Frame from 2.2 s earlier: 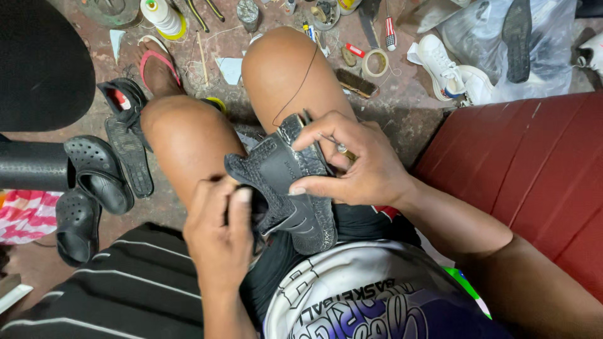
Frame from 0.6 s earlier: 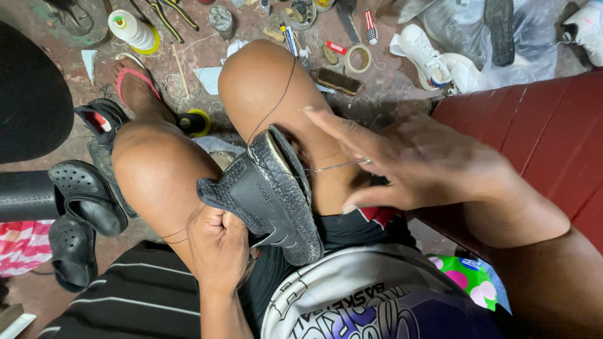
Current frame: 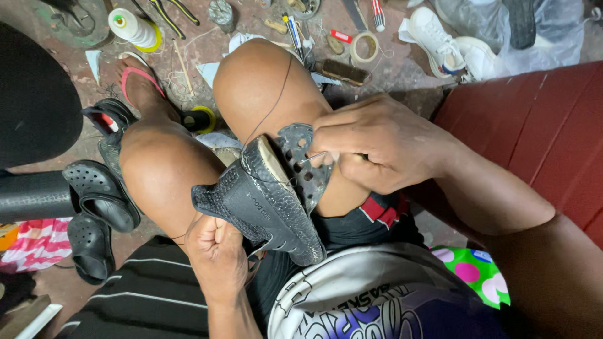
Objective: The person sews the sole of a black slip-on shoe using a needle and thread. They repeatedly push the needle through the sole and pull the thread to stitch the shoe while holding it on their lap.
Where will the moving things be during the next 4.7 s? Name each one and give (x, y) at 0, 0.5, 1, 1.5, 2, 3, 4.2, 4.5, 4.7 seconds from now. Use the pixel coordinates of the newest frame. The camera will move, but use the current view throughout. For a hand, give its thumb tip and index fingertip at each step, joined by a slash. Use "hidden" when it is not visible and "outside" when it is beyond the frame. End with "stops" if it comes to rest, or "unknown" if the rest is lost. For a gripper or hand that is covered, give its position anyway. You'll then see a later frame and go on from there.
black sneaker with loose sole: (266, 202) (270, 205) (271, 202) (278, 204) (278, 204) (275, 205) (235, 199) (225, 194) (234, 195)
sewing awl with brass collar: (325, 154) (314, 128) (301, 100) (327, 90) (363, 76) (352, 125) (363, 83) (299, 165) (272, 199)
black sewing thread: (273, 104) (255, 139) (265, 133) (278, 148) (306, 153) (295, 118) (253, 114) (311, 94) (305, 97)
left hand: (238, 211)/(238, 232) (241, 215)/(234, 204) (248, 214)/(246, 198) (261, 222)/(253, 206) (264, 217)/(257, 207) (246, 226)/(228, 257) (227, 227)/(215, 181) (244, 213)/(224, 179) (226, 224)/(220, 185)
right hand: (341, 153)/(317, 155) (286, 137)/(226, 126) (299, 117)/(304, 109) (270, 126)/(244, 120) (336, 128)/(357, 119) (326, 152)/(352, 173) (369, 125)/(336, 113) (273, 208)/(251, 192) (300, 207)/(282, 199)

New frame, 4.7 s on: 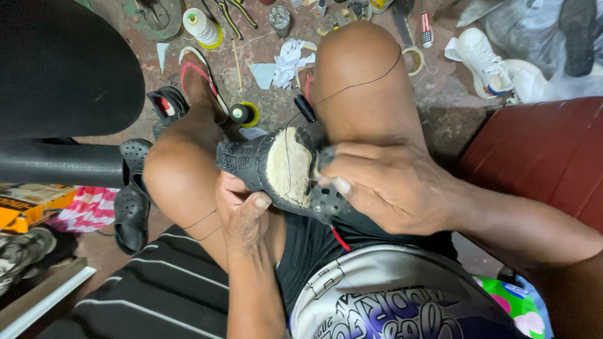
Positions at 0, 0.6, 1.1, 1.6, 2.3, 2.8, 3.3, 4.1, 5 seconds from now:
black sneaker with loose sole: (280, 169) (280, 169) (278, 162) (289, 159) (294, 160) (292, 161) (300, 163) (306, 161) (305, 169)
sewing awl with brass collar: (318, 175) (301, 194) (318, 188) (340, 181) (371, 171) (348, 175) (371, 151) hidden hidden
black sewing thread: (356, 87) (360, 89) (356, 85) (324, 94) (319, 97) (314, 102) (224, 189) (199, 206) (210, 199)
left hand: (268, 197)/(263, 162) (265, 204)/(261, 161) (279, 196)/(268, 163) (313, 188)/(302, 168) (314, 194)/(303, 176) (308, 195)/(300, 177) (215, 210)/(217, 210) (249, 222)/(248, 219) (291, 198)/(289, 213)
right hand: (343, 185)/(327, 176) (327, 200)/(301, 186) (340, 194)/(308, 173) (347, 180)/(332, 167) (352, 174)/(338, 170) (340, 178)/(337, 171) (361, 165)/(358, 155) (365, 158)/(366, 151) (357, 182)/(356, 174)

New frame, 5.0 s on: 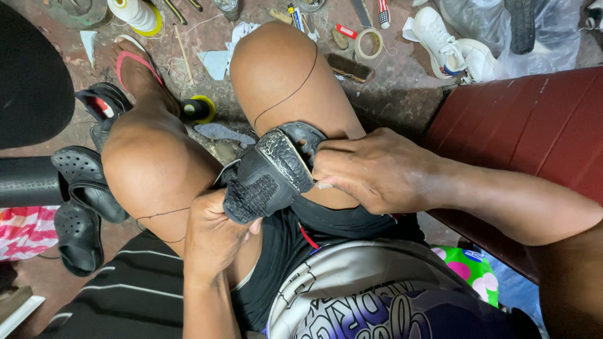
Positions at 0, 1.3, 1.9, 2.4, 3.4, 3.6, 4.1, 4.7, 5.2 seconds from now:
black sneaker with loose sole: (272, 173) (329, 151) (368, 183) (354, 182) (353, 187) (355, 190) (348, 194) (339, 190) (316, 184)
black sewing thread: (165, 214) (128, 252) (158, 211) (224, 207) (220, 208) (217, 213) (205, 223) (203, 211) (181, 218)
left hand: (259, 204)/(257, 221) (265, 230)/(229, 206) (349, 274)/(282, 162) (271, 190)/(290, 189) (257, 201)/(265, 181) (270, 222)/(285, 201) (272, 235)/(284, 224) (238, 234)/(259, 212) (203, 210)/(227, 195)
right hand: (328, 185)/(326, 177) (388, 110)/(385, 106) (408, 90)/(385, 69) (379, 103)/(369, 105) (389, 112)/(349, 94) (397, 113)/(351, 100) (395, 113)/(356, 112) (393, 117)/(367, 113) (370, 113)/(353, 111)

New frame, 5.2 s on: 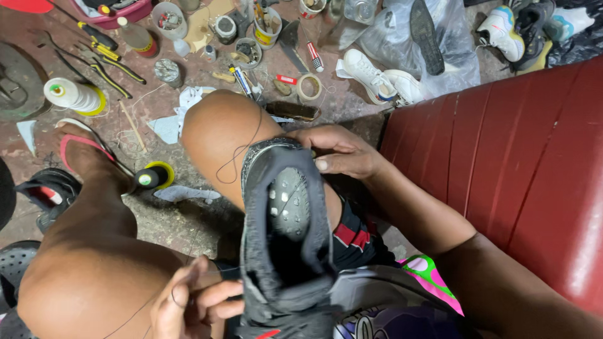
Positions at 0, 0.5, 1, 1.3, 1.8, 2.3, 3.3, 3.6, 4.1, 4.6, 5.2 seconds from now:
black sneaker with loose sole: (286, 235) (235, 210) (217, 222) (222, 218) (224, 213) (217, 221) (214, 233) (212, 241) (214, 235) (195, 253) (195, 266)
sewing awl with brass collar: hidden hidden hidden hidden hidden (261, 224) (271, 233) (271, 224) (272, 212) (254, 244) (228, 292)
black sewing thread: (155, 301) (134, 333) (146, 308) (145, 308) (144, 315) (138, 311) (139, 314) (141, 321) (137, 319) (124, 337) (130, 334)
left hand: (178, 287)/(202, 263) (250, 285)/(220, 258) (241, 247)/(227, 226) (242, 245)/(233, 225) (244, 238)/(239, 227) (240, 245)/(223, 225) (239, 249)/(224, 230) (241, 253)/(224, 236) (242, 249)/(226, 233) (200, 281)/(186, 252) (179, 305)/(172, 263)
right hand: (316, 169)/(303, 166) (288, 214)/(288, 201) (271, 233)/(273, 214) (278, 223)/(277, 207) (275, 220)/(297, 188) (287, 224)/(270, 218) (277, 231)/(285, 234) (274, 250)/(275, 231) (269, 227)/(297, 205) (283, 239)/(269, 232) (254, 284)/(217, 287)

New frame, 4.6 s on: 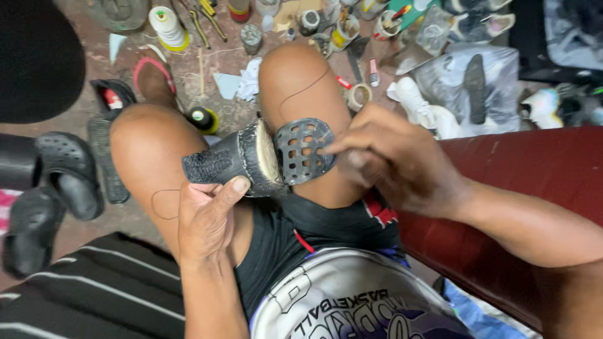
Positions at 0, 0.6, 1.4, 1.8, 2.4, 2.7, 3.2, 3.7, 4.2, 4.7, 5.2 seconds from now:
black sneaker with loose sole: (250, 160) (253, 165) (259, 149) (267, 144) (269, 145) (268, 145) (266, 144) (276, 142) (329, 164) (348, 172) (346, 180)
sewing awl with brass collar: (306, 170) (278, 193) (295, 168) (305, 158) (317, 161) (313, 160) (298, 163) hidden hidden hidden hidden
black sewing thread: (165, 202) (174, 201) (180, 193) (182, 190) (182, 193) (183, 194) (182, 195) (174, 209) (185, 207) (202, 192) (312, 135)
left hand: (246, 184)/(240, 158) (223, 195)/(226, 162) (267, 178)/(255, 157) (282, 173)/(271, 159) (286, 175)/(279, 163) (286, 174)/(276, 162) (283, 172)/(273, 159) (286, 180)/(270, 165) (185, 243)/(177, 233) (306, 252)/(264, 150) (274, 229)/(283, 182)
right hand: (351, 156)/(339, 148) (300, 198)/(273, 181) (317, 181)/(297, 160) (324, 165)/(308, 156) (324, 162)/(315, 156) (319, 163)/(314, 156) (311, 162)/(305, 153) (324, 146)/(325, 137) (392, 104)/(400, 113) (400, 110)/(400, 85) (397, 108)/(384, 98)

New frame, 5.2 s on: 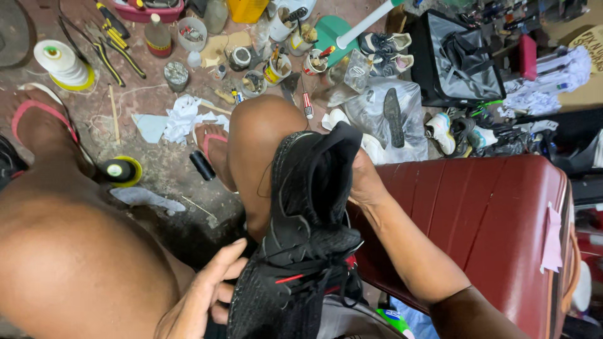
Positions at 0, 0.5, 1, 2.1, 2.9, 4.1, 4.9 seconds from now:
black sneaker with loose sole: (303, 235) (255, 221) (244, 202) (227, 212) (225, 211) (229, 205) (224, 202)
sewing awl with brass collar: hidden hidden hidden (272, 213) hidden (288, 211) (282, 207)
black sewing thread: (262, 193) (296, 130) (279, 132) (261, 138) (256, 138) stops
left hand: (233, 308)/(237, 250) (201, 283)/(182, 262) (233, 252)/(197, 237) (238, 228)/(230, 211) (244, 232)/(237, 221) (248, 226)/(237, 210) (248, 223)/(235, 208)
right hand: (340, 156)/(325, 145) (318, 171)/(315, 172) (300, 193)/(297, 189) (282, 218)/(281, 209) (272, 226)/(289, 211) (295, 221)/(290, 207) (280, 215)/(290, 207)

